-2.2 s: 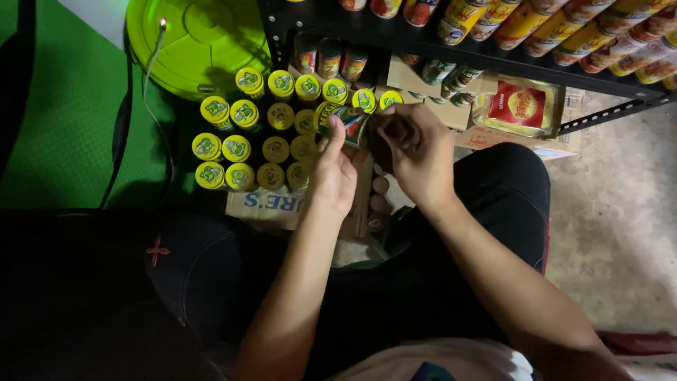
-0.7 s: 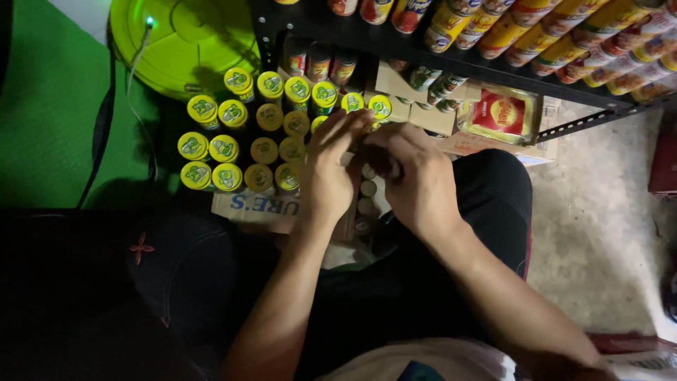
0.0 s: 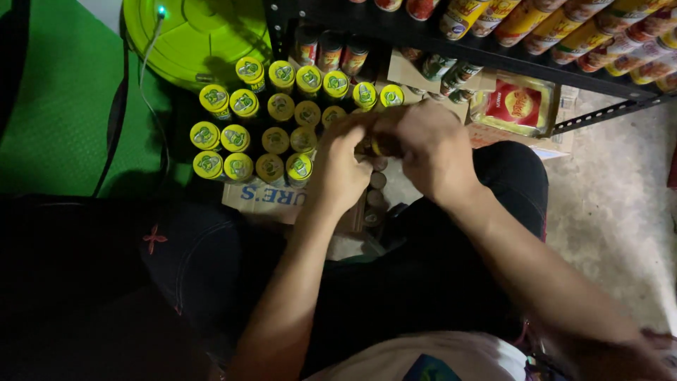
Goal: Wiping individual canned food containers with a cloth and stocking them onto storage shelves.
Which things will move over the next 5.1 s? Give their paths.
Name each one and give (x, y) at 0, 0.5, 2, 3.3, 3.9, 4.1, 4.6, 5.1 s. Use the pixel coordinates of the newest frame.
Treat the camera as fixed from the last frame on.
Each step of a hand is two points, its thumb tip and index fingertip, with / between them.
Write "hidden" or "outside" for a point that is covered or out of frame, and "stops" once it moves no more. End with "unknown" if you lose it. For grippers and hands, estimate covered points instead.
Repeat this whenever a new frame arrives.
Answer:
green sardine can with yellow lid: (368, 143) (366, 135) (365, 120) hidden hidden hidden hidden hidden
brown cloth: (394, 138) (405, 145) (412, 172) hidden outside outside outside outside
left hand: (376, 162)/(378, 122) (365, 154)/(374, 111) (342, 112)/(354, 104) unknown
right hand: (398, 131)/(391, 137) (389, 132)/(397, 118) (394, 130)/(395, 125) unknown

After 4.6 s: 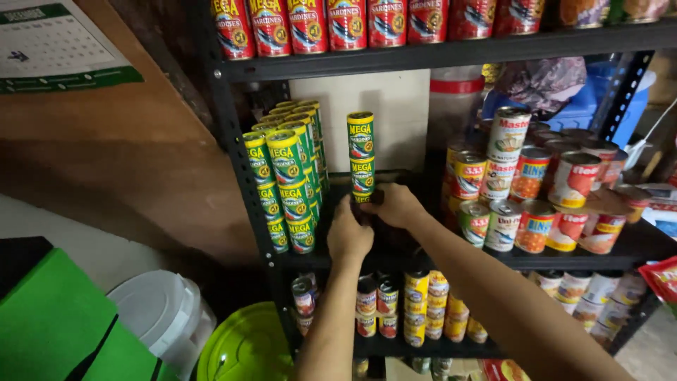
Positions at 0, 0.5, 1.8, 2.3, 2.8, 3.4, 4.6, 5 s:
green sardine can with yellow lid: (361, 135) (346, 134) (332, 132) hidden hidden hidden hidden hidden
brown cloth: (385, 220) (379, 219) (372, 207) outside outside outside outside outside
green sardine can with yellow lid: (363, 175) (349, 167) (335, 164) hidden hidden hidden hidden hidden
green sardine can with yellow lid: (363, 202) (351, 194) (337, 191) hidden hidden hidden hidden hidden
left hand: (364, 223)/(351, 196) (360, 227)/(344, 201) (353, 229)/(352, 210) outside/(352, 360) outside outside outside outside
right hand: (361, 208)/(374, 198) (350, 199)/(358, 192) (375, 178)/(376, 175) (393, 349)/(388, 370) outside outside outside outside

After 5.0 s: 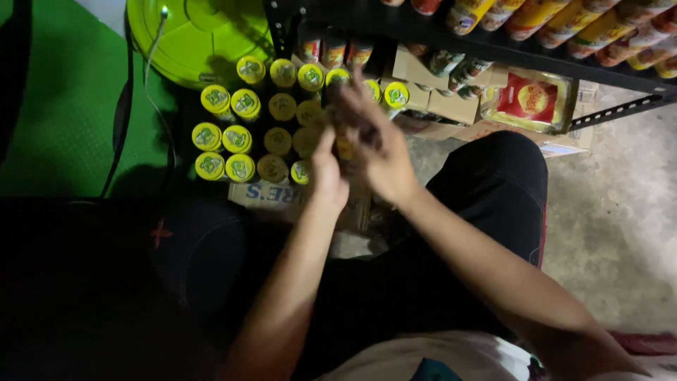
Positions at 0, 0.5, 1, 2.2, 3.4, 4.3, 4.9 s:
brown cloth: (358, 125) (337, 156) (332, 165) (347, 175) (366, 184) (371, 142) (352, 160)
green sardine can with yellow lid: (343, 138) (322, 115) (316, 114) (333, 126) (308, 120) (338, 126) (336, 121)
left hand: (324, 125)/(337, 121) (303, 121)/(320, 110) (292, 103)/(325, 107) (311, 118)/(324, 114) (274, 103)/(308, 103) (319, 117)/(341, 114) (321, 114)/(351, 108)
right hand: (345, 138)/(343, 89) (348, 177)/(320, 127) (333, 193)/(313, 142) (370, 193)/(337, 145) (377, 179)/(368, 157) (377, 157)/(373, 150) (361, 171)/(349, 148)

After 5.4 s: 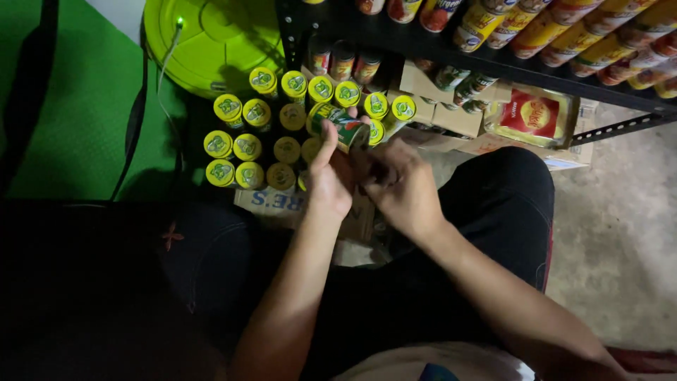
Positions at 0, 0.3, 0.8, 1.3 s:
brown cloth: (372, 169) (378, 146) (399, 158) (388, 149)
green sardine can with yellow lid: (338, 126) (343, 128) (340, 118) (360, 137)
left hand: (327, 118)/(350, 113) (327, 126)/(350, 125) (369, 122)/(345, 95) (385, 150)/(378, 106)
right hand: (369, 180)/(369, 158) (375, 153)/(382, 137) (386, 147)/(399, 135) (384, 149)/(385, 135)

